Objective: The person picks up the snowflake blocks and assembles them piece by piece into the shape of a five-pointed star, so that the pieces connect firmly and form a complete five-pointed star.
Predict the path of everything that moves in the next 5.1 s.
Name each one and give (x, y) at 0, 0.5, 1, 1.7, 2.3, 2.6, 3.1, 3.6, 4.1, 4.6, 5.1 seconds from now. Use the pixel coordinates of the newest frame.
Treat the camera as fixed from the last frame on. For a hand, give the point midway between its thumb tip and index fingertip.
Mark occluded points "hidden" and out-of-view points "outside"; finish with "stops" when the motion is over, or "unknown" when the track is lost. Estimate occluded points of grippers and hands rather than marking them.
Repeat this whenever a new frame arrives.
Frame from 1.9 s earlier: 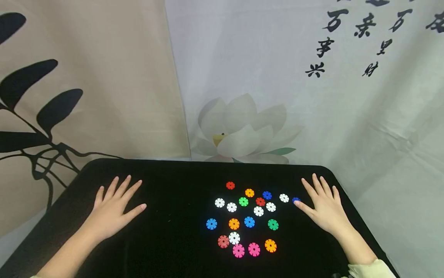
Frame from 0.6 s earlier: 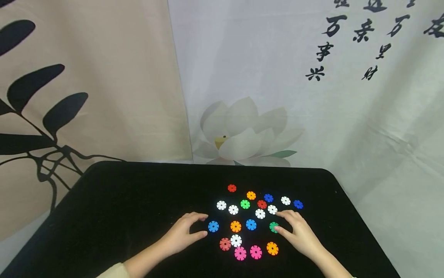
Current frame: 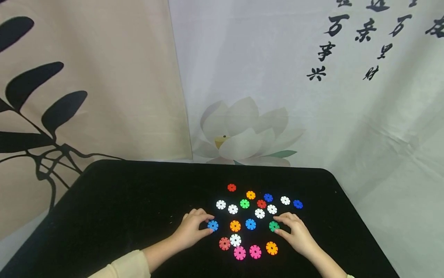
light blue snowflake block: (213, 225) (213, 225) (210, 225) (216, 218) (227, 224) (231, 228) (233, 231) (235, 233) (235, 234) (235, 233) (234, 229)
dark green snowflake block: (274, 226) (274, 226) (274, 228) (267, 220) (253, 224) (249, 227) (246, 230) (245, 233) stops
left hand: (210, 225) (210, 225) (206, 222) (211, 214) (222, 220) (225, 224) (228, 227) (230, 229) (230, 230) (230, 228) (229, 224)
right hand: (269, 224) (269, 226) (269, 227) (263, 218) (249, 221) (246, 225) (244, 229) (242, 232) (242, 234) stops

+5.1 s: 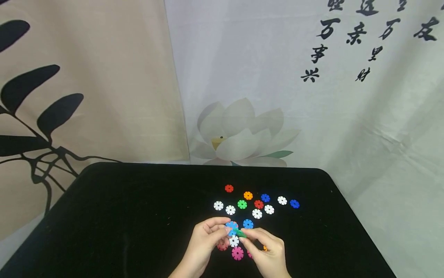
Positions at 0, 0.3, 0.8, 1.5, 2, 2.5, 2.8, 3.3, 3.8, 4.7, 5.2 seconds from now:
light blue snowflake block: (232, 229) (233, 229) (225, 224) (222, 221) (221, 221) (222, 222) (225, 224) (229, 229) (233, 233) (233, 235) (227, 228)
dark green snowflake block: (240, 233) (240, 234) (234, 230) (229, 228) (228, 229) (230, 230) (232, 232) (236, 238) (240, 242) (241, 245) (235, 237)
orange snowflake block: (266, 248) (266, 248) (266, 248) (269, 248) (269, 247) (262, 232) (258, 227) (247, 231) (244, 234) (241, 236) (238, 228)
left hand: (227, 223) (228, 225) (222, 220) (218, 216) (217, 216) (218, 217) (220, 219) (226, 224) (230, 228) (231, 231) (223, 222)
right hand: (237, 235) (239, 236) (253, 229) (262, 246) (263, 244) (259, 229) (255, 224) (244, 229) (241, 233) (240, 236) (240, 230)

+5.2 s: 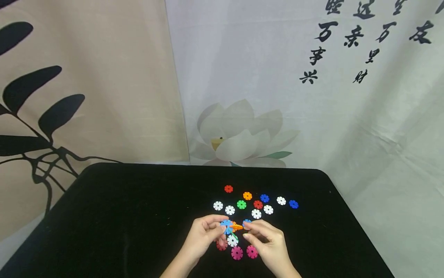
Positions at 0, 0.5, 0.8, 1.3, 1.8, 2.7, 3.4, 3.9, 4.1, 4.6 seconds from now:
light blue snowflake block: (227, 227) (193, 210) (182, 210) (176, 211) stops
dark green snowflake block: (234, 236) (200, 214) (189, 214) (183, 215) stops
orange snowflake block: (237, 227) (202, 207) (191, 207) (184, 209) stops
pink snowflake block: (253, 252) (253, 252) (252, 251) (252, 251) (253, 252) (254, 244) (254, 237) (252, 234) (251, 232) (249, 230)
red snowflake block: (221, 245) (221, 245) (221, 245) (221, 245) (221, 245) (221, 245) (222, 245) (221, 246) (223, 242) (226, 231)
left hand: (223, 221) (188, 205) (178, 206) (171, 209) (170, 207) (212, 228) (220, 245) (218, 244) (220, 239) (222, 226)
right hand: (240, 230) (243, 239) (243, 245) (245, 250) (246, 250) (248, 242) (250, 235) (248, 231) stops

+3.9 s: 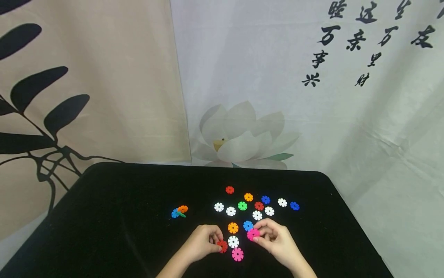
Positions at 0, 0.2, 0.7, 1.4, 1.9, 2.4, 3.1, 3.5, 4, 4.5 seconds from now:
pink snowflake block: (253, 235) (252, 233) (250, 231) (245, 234) (243, 237) (243, 234) (228, 225) (222, 223) (223, 223) (223, 226)
red snowflake block: (222, 246) (224, 242) (227, 231) (233, 234) (235, 236) (235, 231) (220, 220) (215, 217) stops
left hand: (219, 244) (221, 239) (224, 226) (230, 229) (231, 231) (231, 228) (215, 214) (209, 212) (209, 214) (211, 216)
right hand: (249, 232) (249, 231) (247, 230) (244, 234) (241, 238) (242, 235) (235, 243) (233, 250) (234, 253) (235, 245)

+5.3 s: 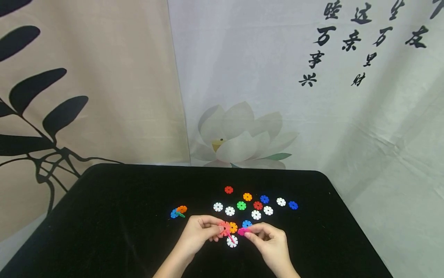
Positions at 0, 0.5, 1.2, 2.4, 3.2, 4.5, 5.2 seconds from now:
pink snowflake block: (231, 238) (236, 242) (238, 245) (203, 233) (196, 233) stops
red snowflake block: (225, 229) (230, 234) (231, 235) (198, 226) (191, 228) stops
pink snowflake block: (243, 232) (240, 234) (240, 236) (207, 227) (200, 227) stops
left hand: (219, 224) (225, 228) (227, 231) (195, 221) (188, 219) (228, 239) (228, 241)

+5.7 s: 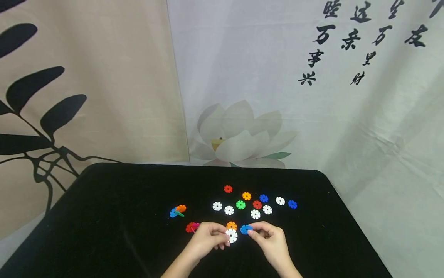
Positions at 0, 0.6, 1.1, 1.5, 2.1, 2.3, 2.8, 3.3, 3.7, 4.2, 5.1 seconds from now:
white snowflake block: (232, 236) (233, 237) (234, 238) (232, 237) (231, 229) stops
light blue snowflake block: (246, 229) (244, 232) (244, 234) (242, 234) (240, 233) (237, 232) (234, 232) (234, 232) (233, 232) (234, 233) (236, 235)
dark blue snowflake block: (293, 205) (293, 205) (293, 205) (293, 205) (293, 205) (293, 205) (293, 205) (292, 204) (293, 203) (288, 207) (251, 226)
left hand: (226, 234) (228, 234) (229, 236) (229, 233) (226, 227) (222, 225) (220, 225) (220, 224) (220, 224) (220, 224) (223, 227)
right hand: (244, 229) (243, 231) (242, 233) (239, 235) (238, 235) (241, 231) (279, 208) (289, 201) (288, 202) (286, 205) (250, 225)

